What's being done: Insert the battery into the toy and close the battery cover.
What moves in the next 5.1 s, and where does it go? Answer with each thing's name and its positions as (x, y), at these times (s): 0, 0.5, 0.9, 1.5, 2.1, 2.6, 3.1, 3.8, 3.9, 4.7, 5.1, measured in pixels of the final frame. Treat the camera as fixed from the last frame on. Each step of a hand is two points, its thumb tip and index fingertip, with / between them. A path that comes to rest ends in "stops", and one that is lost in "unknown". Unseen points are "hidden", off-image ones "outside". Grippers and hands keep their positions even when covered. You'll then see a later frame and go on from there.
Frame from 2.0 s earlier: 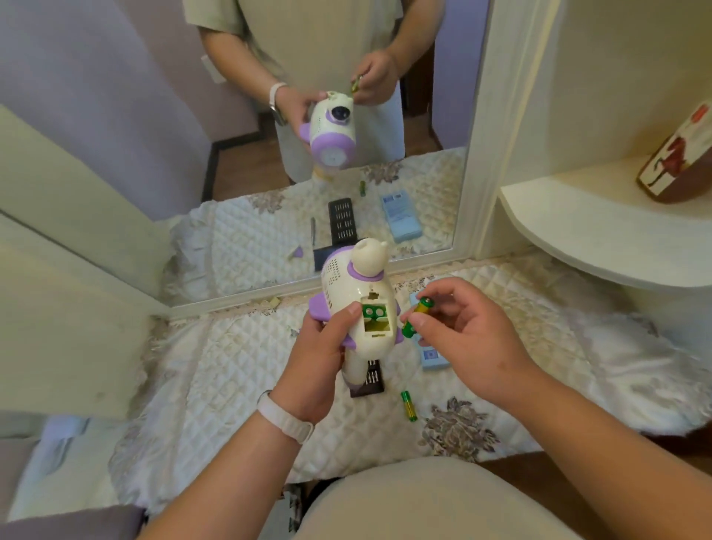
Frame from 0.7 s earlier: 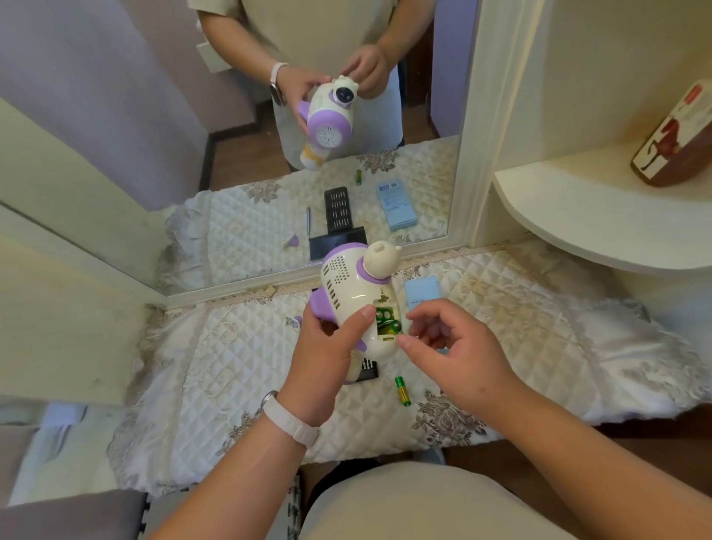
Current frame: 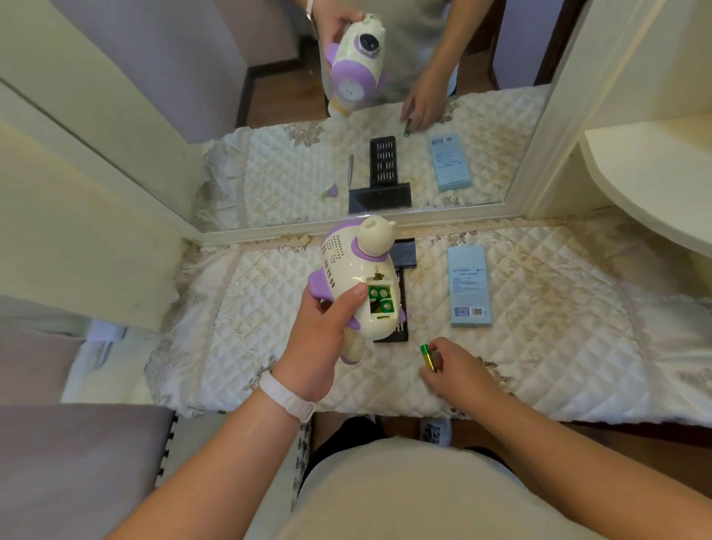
white and purple bubble gun toy: (359, 278) (359, 283) (401, 255) (403, 229) (370, 215) (369, 220) (326, 235) (263, 253) (254, 261) (292, 247) (354, 236)
green and yellow battery: (386, 305) (385, 309) (427, 286) (429, 259) hidden hidden (347, 247) (288, 262) (278, 270) (318, 260) (380, 258)
green and yellow battery: (428, 357) (437, 349) (458, 310) (484, 279) (410, 233) (393, 237) (338, 249) (280, 266) (271, 274) (308, 262) (370, 259)
white battery cover with purple fin: (328, 274) (328, 274) (328, 274) (328, 274) (328, 274) (328, 274) (328, 274) (328, 274) (327, 273) (375, 251) (435, 264)
left hand: (368, 285)/(355, 275) (364, 287)/(356, 276) (406, 262)/(407, 250) (419, 239)/(408, 228) (379, 222)/(371, 219) (379, 234)/(369, 225) (327, 233)/(335, 232) (261, 251)/(264, 253) (253, 258)/(256, 260) (294, 246)/(292, 248) (359, 242)/(357, 237)
right hand: (421, 367)/(427, 351) (437, 353)/(435, 346) (456, 305)/(463, 301) (467, 269)/(482, 261) (401, 243)/(390, 230) (391, 250)/(384, 232) (401, 255)/(403, 242) (337, 267)/(339, 261) (324, 272)/(330, 266) (362, 255)/(353, 248) (427, 247)/(408, 253)

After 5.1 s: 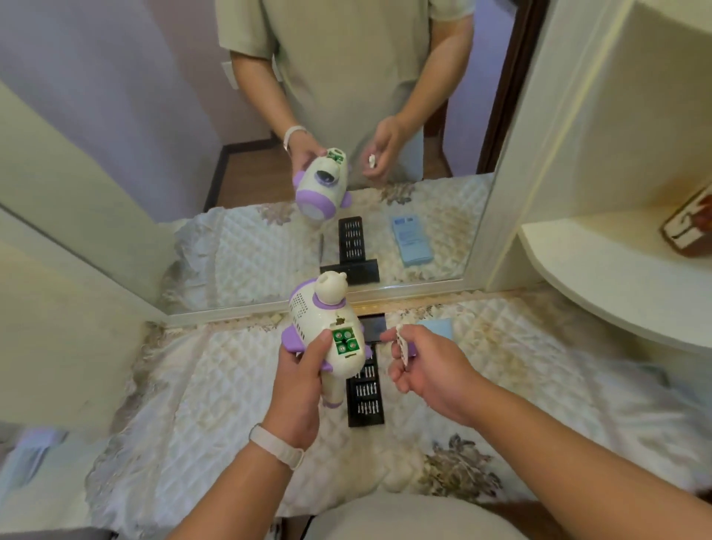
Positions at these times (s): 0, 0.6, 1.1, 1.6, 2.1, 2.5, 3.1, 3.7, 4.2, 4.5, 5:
white and purple bubble gun toy: (326, 325) (355, 287) (355, 254) (354, 250) (338, 253) (339, 246) (344, 263) (307, 305) (239, 292) (206, 292) (207, 317)
green and yellow battery: (352, 345) (381, 308) hidden hidden hidden hidden hidden hidden hidden hidden hidden
green and yellow battery: (342, 349) (368, 311) hidden hidden hidden hidden hidden hidden hidden hidden hidden
white battery cover with purple fin: (405, 349) (417, 298) (379, 250) (381, 259) (365, 278) (373, 289) (373, 304) (335, 339) (270, 339) (231, 339) (228, 352)
left hand: (331, 333)/(329, 323) (361, 294)/(363, 285) (355, 258)/(367, 248) (357, 257)/(375, 251) (337, 259)/(335, 247) (362, 252)/(346, 255) (362, 275)/(357, 264) (322, 315)/(316, 296) (248, 317)/(237, 285) (200, 319)/(212, 293) (196, 339)/(205, 314)
right hand: (395, 335)/(378, 341) (409, 282)/(403, 278) (379, 232)/(370, 240) (380, 238)/(371, 247) (362, 260)/(372, 235) (372, 269)/(369, 218) (374, 286)/(372, 241) (329, 324)/(327, 288) (245, 322)/(257, 281) (199, 323)/(220, 283) (211, 332)/(223, 305)

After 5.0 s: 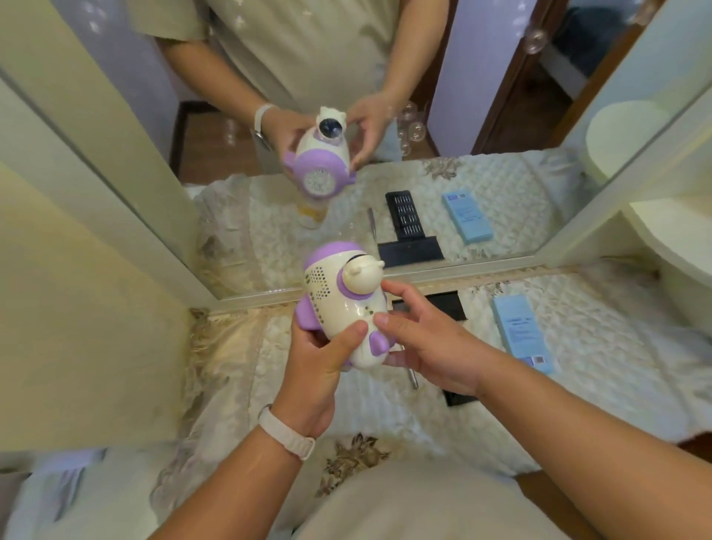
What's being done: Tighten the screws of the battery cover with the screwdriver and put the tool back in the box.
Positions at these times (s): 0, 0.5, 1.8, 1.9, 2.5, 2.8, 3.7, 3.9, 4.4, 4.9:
white and purple bubble gun toy: (343, 301) (336, 341) (328, 346) stops
white battery cover with purple fin: (378, 340) (364, 376) (376, 379) stops
silver screwdriver: (413, 376) (407, 358) (498, 339) (510, 336) (522, 318) (516, 317) (554, 304) (556, 305) (522, 316) (499, 318)
tiny silver screw: hidden hidden hidden hidden hidden hidden hidden hidden (473, 309) (445, 315)
left hand: (368, 328)/(347, 297) (362, 358)/(322, 332) (455, 335)/(455, 332) (452, 320)/(451, 318) (434, 312)/(431, 312) (428, 313)/(427, 318) (496, 299)/(507, 291) (498, 300)/(506, 289) (463, 311)/(478, 299) (436, 317)/(447, 306)
right hand: (373, 318)/(368, 287) (406, 372)/(416, 370) (512, 347)/(516, 354) (526, 344)/(527, 350) (538, 322)/(543, 327) (532, 322)/(537, 327) (575, 314)/(583, 321) (577, 316)/(586, 325) (538, 319)/(540, 325) (508, 323)/(513, 325)

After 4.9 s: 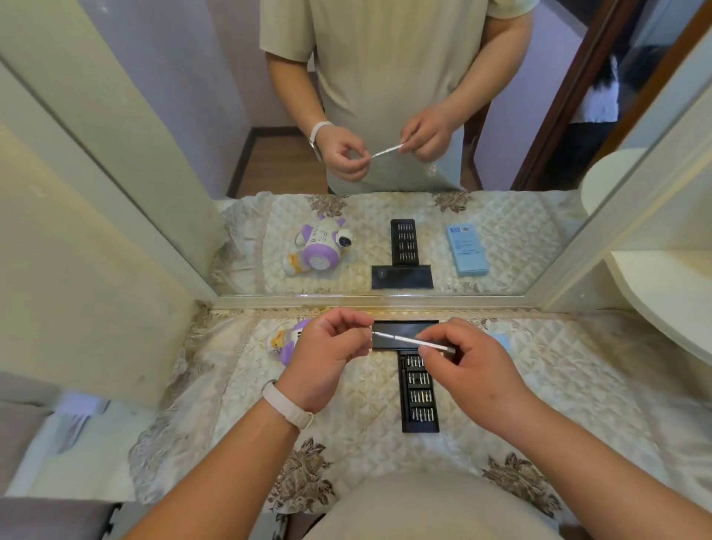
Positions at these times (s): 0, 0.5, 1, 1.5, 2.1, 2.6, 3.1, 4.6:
white and purple bubble gun toy: (289, 342) (289, 342) (289, 342) (289, 342) (289, 342) (289, 342) (310, 347) (322, 252)
white battery cover with purple fin: (330, 388) (330, 388) (330, 388) (330, 388) (330, 388) (330, 388) (330, 378) (312, 301)
silver screwdriver: (415, 342) (426, 339) (428, 330) (423, 335) (405, 348) (413, 359) (423, 353) (407, 277)
tiny silver screw: (372, 332) (384, 334) (382, 325) (382, 327) (375, 339) (385, 351) (399, 348) (344, 269)
left hand: (366, 333)/(371, 323) (380, 332)/(384, 322) (378, 327)/(382, 312) (382, 329)/(380, 308) (366, 352)/(363, 328) (350, 419)/(322, 380) (337, 387)/(314, 348) (323, 303)/(314, 235)
right hand: (421, 347)/(415, 348) (436, 344)/(426, 342) (439, 334)/(432, 329) (434, 334)/(428, 349) (417, 344)/(407, 359) (431, 358)/(421, 371) (437, 349)/(431, 362) (412, 279)/(402, 270)

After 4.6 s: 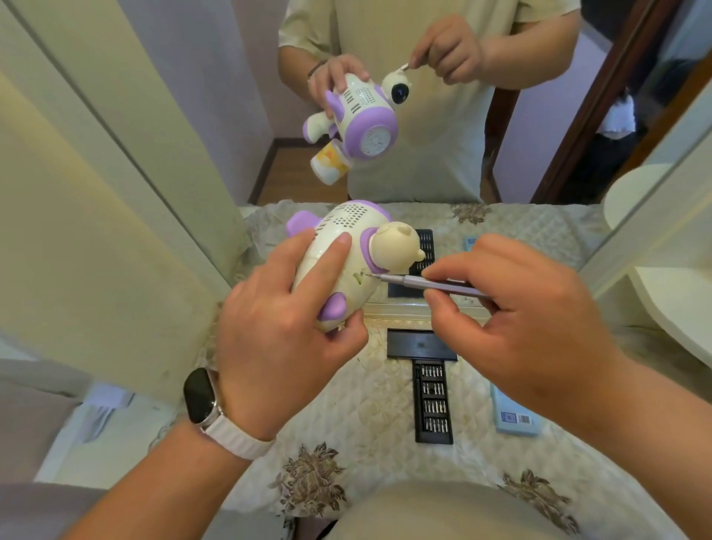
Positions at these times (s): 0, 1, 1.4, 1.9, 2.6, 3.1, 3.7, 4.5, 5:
white and purple bubble gun toy: (345, 258) (354, 262) (340, 244) (261, 233) (149, 231) (175, 192) (194, 195) (206, 202) (197, 212)
white battery cover with purple fin: (336, 304) (350, 308) (343, 277) (253, 234) (179, 232) (208, 204) (210, 206) (222, 214) (220, 227)
silver screwdriver: (428, 284) (435, 269) (433, 216) (293, 138) (198, 129) (224, 103) (236, 122) (246, 132) (246, 157)
tiny silver screw: (368, 274) (377, 278) (365, 247) (249, 211) (167, 207) (194, 173) (203, 176) (210, 186) (208, 199)
left hand: (345, 307)/(340, 241) (358, 308)/(352, 243) (363, 289)/(350, 208) (289, 269)/(284, 174) (216, 274)/(222, 177) (240, 243)/(246, 154) (235, 240)/(252, 159) (248, 250)/(261, 167) (243, 257)/(256, 175)
right hand: (434, 286)/(423, 277) (439, 270)/(429, 264) (454, 225)/(434, 210) (285, 133)/(301, 122) (173, 157)/(196, 117) (193, 119)/(223, 79) (222, 141)/(237, 120) (209, 135)/(261, 128) (210, 159)/(268, 155)

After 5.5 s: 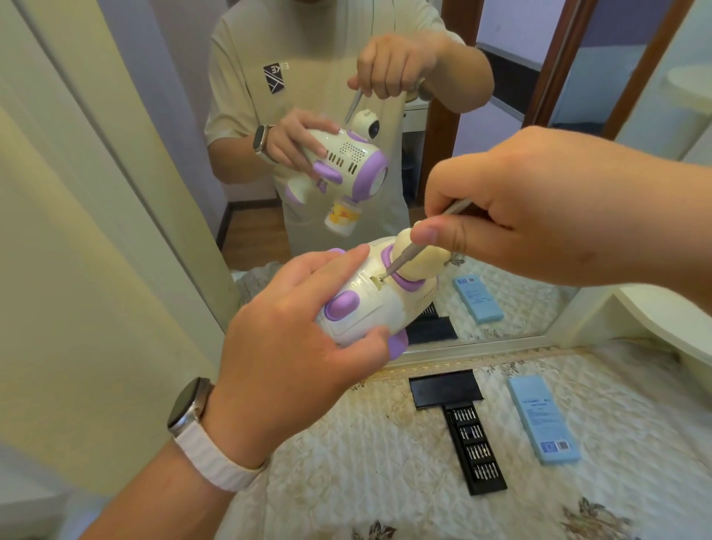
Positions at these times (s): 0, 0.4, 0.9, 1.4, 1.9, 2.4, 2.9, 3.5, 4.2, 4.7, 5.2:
white and purple bubble gun toy: (377, 293) (377, 295) (376, 304) (374, 305) (374, 312) (381, 313) (379, 316) (387, 336) (397, 403) (376, 419) (376, 437)
white battery cover with purple fin: (346, 303) (345, 304) (345, 313) (342, 315) (344, 320) (353, 321) (349, 324) (357, 345) (396, 435) (391, 455) (394, 484)
silver screwdriver: (426, 239) (424, 242) (419, 252) (410, 260) (412, 260) (418, 265) (419, 270) (425, 298) (512, 413) (560, 439) (526, 433)
tiny silver screw: (380, 279) (382, 280) (379, 289) (375, 292) (375, 295) (383, 301) (380, 304) (386, 324) hidden hidden hidden
left hand: (378, 331)/(370, 246) (378, 330)/(370, 248) (376, 343)/(371, 261) (373, 342)/(366, 263) (375, 348)/(368, 271) (383, 351)/(375, 273) (380, 351)/(369, 274) (385, 368)/(376, 295) (406, 451)/(399, 405) (391, 476)/(381, 427) (403, 487)/(372, 456)
right hand: (414, 246)/(428, 234) (408, 248)/(431, 241) (404, 256)/(428, 243) (394, 258)/(415, 247) (401, 265)/(416, 256) (402, 264)/(429, 261) (411, 269)/(425, 264) (419, 292)/(430, 291) (528, 430)/(528, 445) (576, 455)/(577, 465) (540, 445)/(544, 458)

